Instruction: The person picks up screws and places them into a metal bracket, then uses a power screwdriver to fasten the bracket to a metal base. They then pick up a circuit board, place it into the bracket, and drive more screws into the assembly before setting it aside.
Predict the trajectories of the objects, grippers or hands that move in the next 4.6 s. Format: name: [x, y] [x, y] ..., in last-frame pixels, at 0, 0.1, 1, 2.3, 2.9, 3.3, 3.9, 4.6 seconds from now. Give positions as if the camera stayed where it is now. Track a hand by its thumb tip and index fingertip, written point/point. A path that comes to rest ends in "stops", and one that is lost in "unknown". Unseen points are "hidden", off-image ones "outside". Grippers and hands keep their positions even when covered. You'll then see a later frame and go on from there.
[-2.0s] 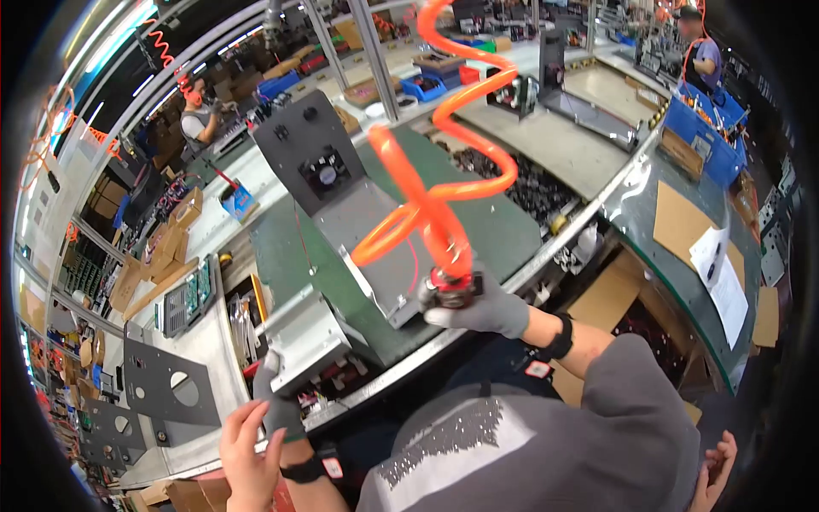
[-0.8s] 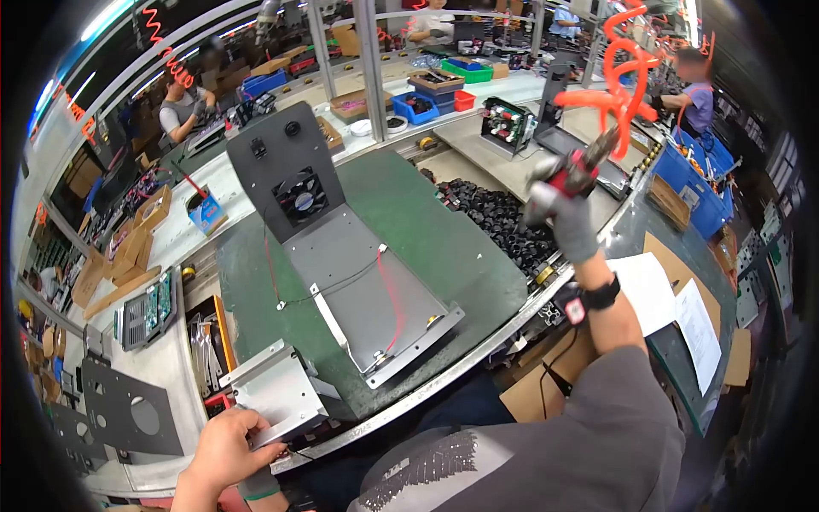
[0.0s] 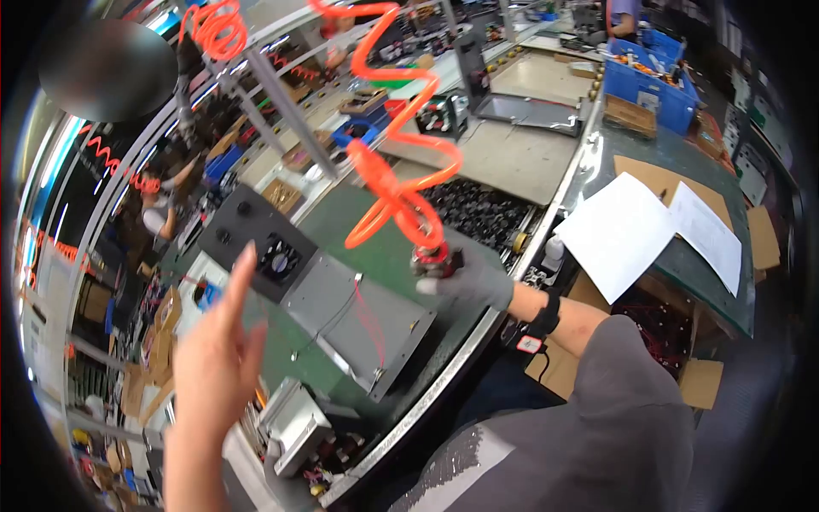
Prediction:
red pneumatic screwdriver: [435, 260] [437, 257] [448, 254] [439, 251] [452, 245] [421, 248] [272, 330] [253, 357]
silver metal bracket plate: [289, 420] [292, 420] [280, 381] [272, 357] [272, 357] [272, 357] [272, 357] [236, 371]
black housing with green circuit board: [330, 451] [326, 448] [281, 439] [287, 419] [284, 420] [308, 433] [301, 429] [301, 429]
left hand: [257, 343]/[243, 262] [234, 322]/[221, 271] [304, 485]/[285, 457] [297, 397]/[306, 381] [266, 420]/[260, 419] [308, 441]/[305, 449] [260, 399]/[257, 394] [222, 386]/[233, 382]
right hand: [420, 289]/[415, 262] [424, 289]/[418, 263] [430, 284]/[424, 267] [424, 288]/[416, 273] [429, 276]/[425, 258] [402, 262]/[389, 237] [272, 335]/[250, 309] [246, 370]/[253, 335]

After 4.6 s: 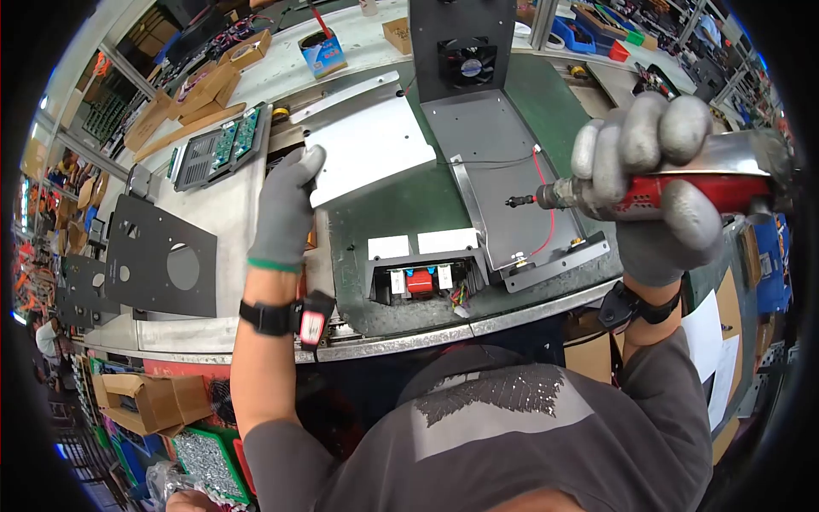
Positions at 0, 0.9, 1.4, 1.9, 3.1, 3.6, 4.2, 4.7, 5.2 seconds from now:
red pneumatic screwdriver: [672, 189] [637, 177] [623, 169] [609, 155] [544, 125] [534, 131] [591, 186] [634, 223] [658, 312]
silver metal bracket plate: [365, 138] [424, 249] [427, 242] [428, 238] [422, 237] [421, 242] [393, 147] stops
left hand: [321, 146]/[337, 150] [371, 236]/[384, 236] [373, 233]/[390, 236] [378, 231]/[388, 240] [375, 230]/[387, 238] [377, 231]/[388, 242] [325, 252]/[322, 242] [335, 250]/[334, 245] [373, 268]/[417, 271]
right hand: [677, 204]/[679, 162] [546, 235]/[545, 161] [538, 226]/[537, 154] [502, 232]/[514, 159] [456, 197]/[459, 148] [457, 210]/[451, 160] [553, 233]/[532, 146] [582, 280]/[582, 188] [600, 357]/[603, 243]

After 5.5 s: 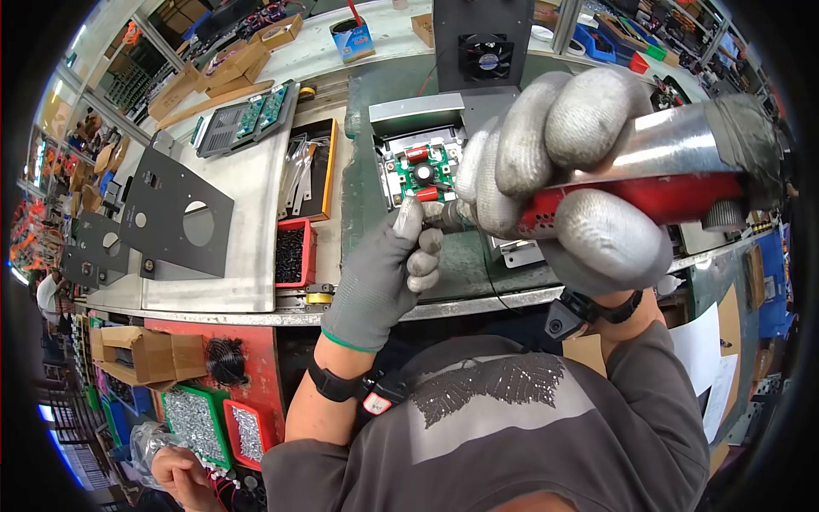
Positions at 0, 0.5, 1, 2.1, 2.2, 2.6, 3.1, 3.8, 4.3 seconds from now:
red pneumatic screwdriver: [633, 186] [632, 176] [643, 165] [506, 200] [459, 189] [369, 160] [397, 128] [425, 124] [445, 94]
silver metal bracket plate: [416, 110] [416, 110] [417, 108] [416, 232] [412, 231] [401, 234] [402, 240] [427, 230] [427, 212]
left hand: [405, 199]/[444, 216] [387, 167]/[406, 178] [383, 106]/[379, 133] [394, 296]/[388, 263] [389, 296]/[386, 267] [389, 304]/[388, 275] [396, 314]/[395, 279] [411, 300]/[407, 270] [414, 283]/[409, 253]
right hand: [575, 238]/[571, 134] [589, 230]/[586, 142] [658, 159]/[654, 122] [530, 242]/[494, 160] [484, 227]/[429, 147] [373, 188]/[331, 128] [370, 177]/[343, 120] [390, 189]/[365, 115] [413, 155]/[377, 85]

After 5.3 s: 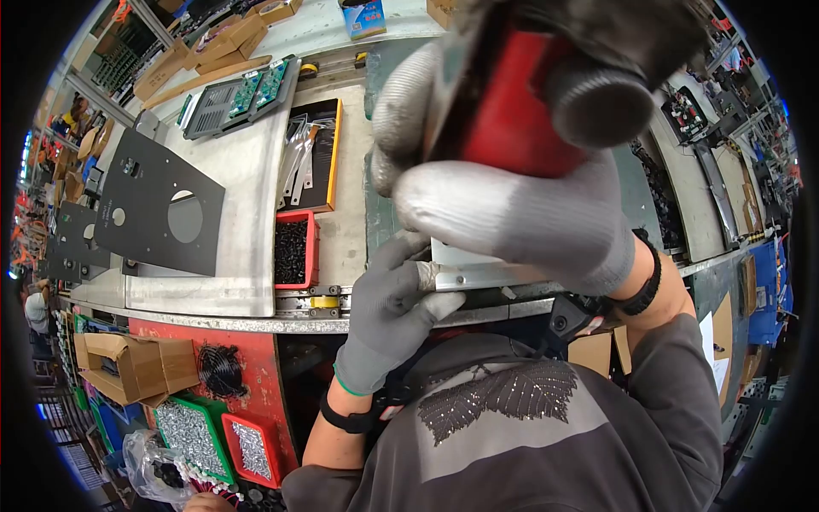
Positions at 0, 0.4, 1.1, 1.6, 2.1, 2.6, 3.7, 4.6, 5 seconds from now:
red pneumatic screwdriver: [518, 109] [504, 122] [720, 188] [655, 146] [661, 147] [753, 192] [645, 212] [578, 475] [558, 459]
silver metal bracket plate: [480, 262] [485, 267] [512, 221] [512, 222] [515, 223] [532, 89] [620, 39] stops
black housing with green circuit board: hidden hidden hidden hidden hidden [415, 172] [733, 129] stops
green work pallet: [381, 211] [381, 211] [381, 211] [381, 211] [381, 211] [381, 211] [551, 130] [619, 196] [734, 199]
left hand: [458, 304]/[450, 275] [455, 301]/[449, 270] [462, 293]/[454, 264] [462, 290]/[452, 261] [460, 287]/[449, 259] [418, 122]/[406, 100] [435, 156]/[434, 137] [444, 236]/[428, 218] [265, 229]/[249, 220]
right hand: [426, 207]/[405, 137] [395, 230]/[379, 134] [664, 216]/[665, 162] [596, 170]/[601, 141] [615, 187]/[607, 149] [738, 208]/[723, 177] [641, 214]/[630, 216] [604, 471]/[598, 344] [648, 395]/[614, 283]

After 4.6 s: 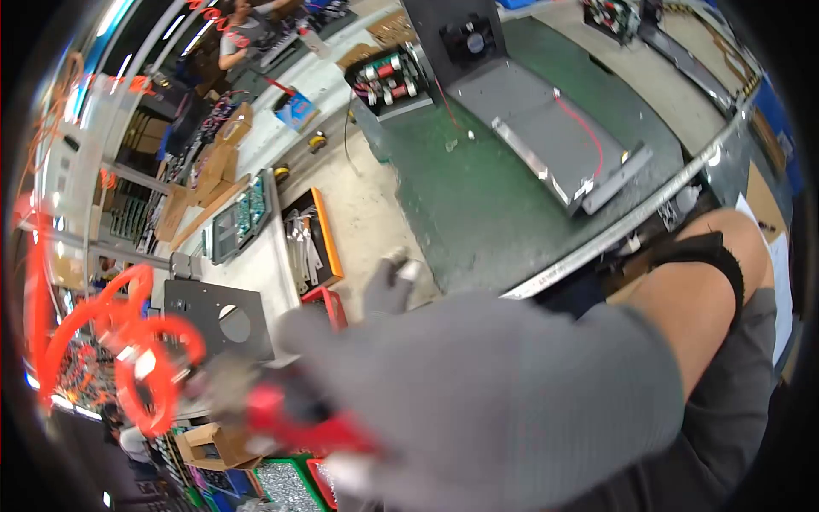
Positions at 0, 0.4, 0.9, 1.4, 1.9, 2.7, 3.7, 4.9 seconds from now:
red pneumatic screwdriver: [307, 416] [306, 406] [526, 180] [569, 149] [631, 127] [499, 194] [535, 172] [566, 132]
green work pallet: [505, 166] [649, 70] stops
dark L-shaped metal base with round holes: [215, 320] [215, 320] [215, 320] [215, 320] [215, 320] [215, 320] [422, 219] [390, 257]
white work pallet: [250, 282] [250, 282] [248, 289] [342, 233] [425, 190] [340, 243] [394, 211] [394, 211]
left hand: [406, 269]/[395, 258] [300, 311]/[288, 308] [297, 316]/[295, 319] [385, 277]/[367, 278] [510, 276]/[497, 254] [471, 327]/[464, 299] [514, 201]/[472, 170] [479, 352]/[481, 316]
right hand: [372, 435]/[360, 342] [367, 377]/[366, 297] [507, 187]/[517, 190] [555, 153]/[559, 169] [613, 116]/[615, 126] [475, 172]/[481, 184] [520, 136]/[523, 155] [548, 118]/[550, 127]

